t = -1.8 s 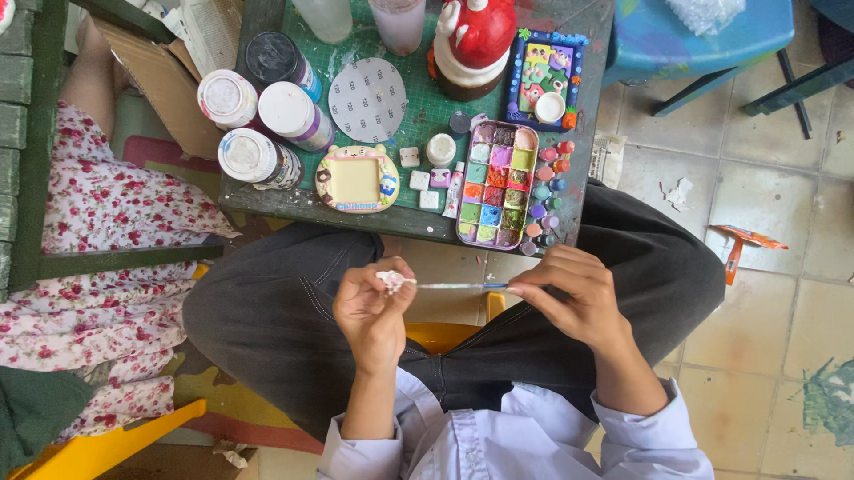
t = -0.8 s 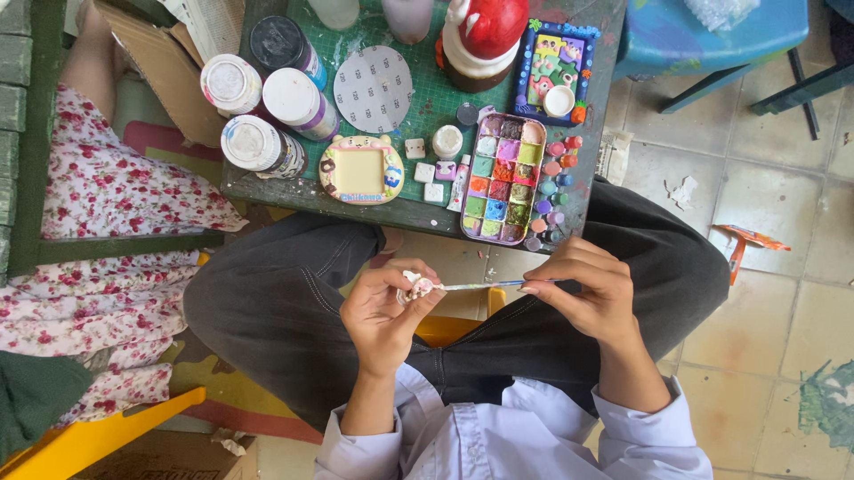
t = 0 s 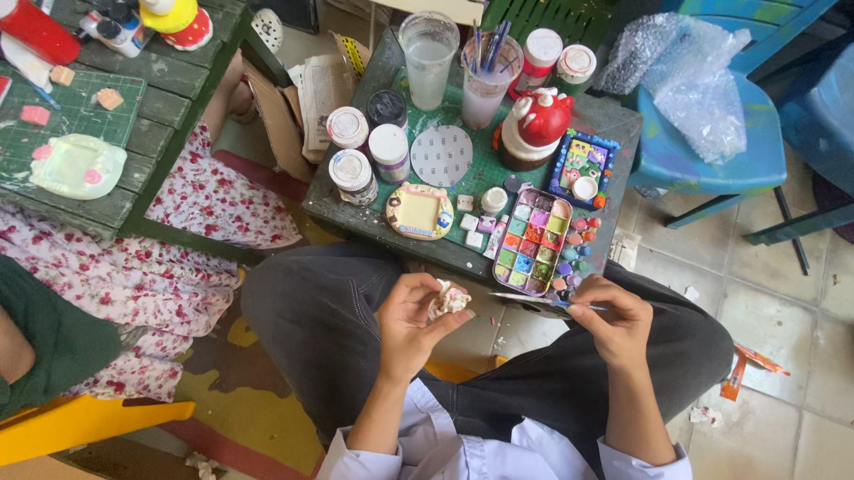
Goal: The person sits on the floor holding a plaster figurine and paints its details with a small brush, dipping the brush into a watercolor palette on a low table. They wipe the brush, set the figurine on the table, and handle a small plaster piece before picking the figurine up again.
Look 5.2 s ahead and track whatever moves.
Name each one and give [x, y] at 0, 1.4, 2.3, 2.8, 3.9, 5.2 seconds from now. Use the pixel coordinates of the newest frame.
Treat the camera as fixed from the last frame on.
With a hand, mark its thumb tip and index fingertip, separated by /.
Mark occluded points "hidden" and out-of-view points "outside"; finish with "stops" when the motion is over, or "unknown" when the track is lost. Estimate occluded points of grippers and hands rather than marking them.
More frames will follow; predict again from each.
thin blue-handled paintbrush: [550, 301] [544, 313] [545, 298] [622, 274] [629, 300] [546, 126]
crumpled paint-stained tissue: [450, 299] [474, 291] [467, 271] [465, 168] [495, 172] [495, 172]
left hand: [463, 314]/[441, 285] [488, 308]/[472, 272] [476, 286]/[459, 250] [479, 175]/[457, 168] [476, 198]/[473, 192] [460, 223]/[458, 217]
right hand: [570, 310]/[578, 303] [559, 319]/[571, 314] [569, 309]/[576, 305] [637, 288]/[625, 292] [622, 295]/[616, 299] [507, 153]/[586, 77]

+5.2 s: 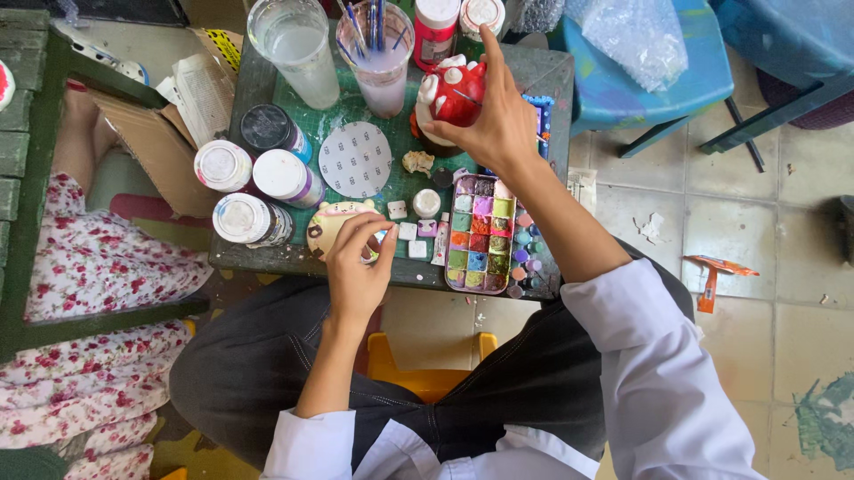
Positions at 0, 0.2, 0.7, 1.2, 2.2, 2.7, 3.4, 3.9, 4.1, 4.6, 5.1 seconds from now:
thin blue-handled paintbrush: [464, 93] [470, 95] [525, 127] [613, 179] [595, 216] hidden hidden hidden hidden hidden hidden
red and white lion figurine: [450, 103] [450, 103] [458, 88] [503, 206] [487, 286] [429, 269] [436, 269] [425, 277] [430, 275] [431, 281] [440, 260]
left hand: [395, 231]/[390, 224] [399, 239]/[394, 233] [391, 240]/[388, 233] [381, 266]/[458, 253] [449, 347]/[466, 283] [428, 336]/[423, 281] [378, 342]/[408, 280] [410, 357]/[376, 294] [427, 362]/[366, 296] [382, 392]/[373, 292] [412, 341]/[391, 263]
right hand: [429, 132]/[494, 25] [432, 130]/[500, 28] [435, 105]/[508, 10] [553, 225]/[619, 106] [621, 250]/[563, 133] [485, 335]/[485, 231] [489, 345]/[484, 229] [491, 340]/[482, 235] [478, 359]/[466, 272] [477, 365]/[465, 279] [473, 342]/[473, 265]

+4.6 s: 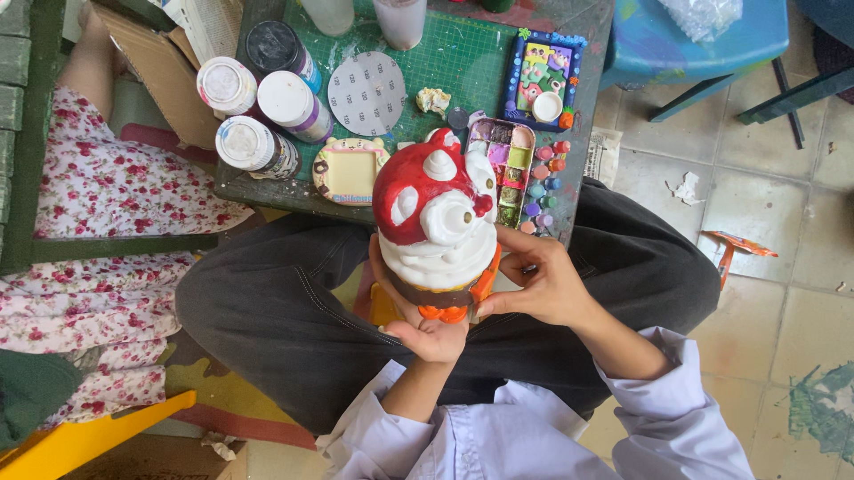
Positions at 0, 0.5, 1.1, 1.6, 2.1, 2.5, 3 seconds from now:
thin blue-handled paintbrush: hidden hidden hidden [513, 290] [535, 311] [546, 326] [497, 340]
red and white lion figurine: [438, 224] [449, 203] [441, 209] [433, 225] [417, 236] [408, 247] [377, 282]
left hand: [380, 328]/[377, 232] [414, 281]/[398, 206] [441, 272]/[413, 207] [439, 284]/[421, 216] [410, 288]/[416, 228] [387, 302]/[420, 241] [353, 329]/[396, 260]
right hand: [477, 313]/[473, 228] [476, 290]/[482, 215] [469, 294]/[487, 218] [457, 308]/[500, 223] [451, 328]/[498, 255] [451, 351]/[489, 283] [440, 372]/[444, 313]

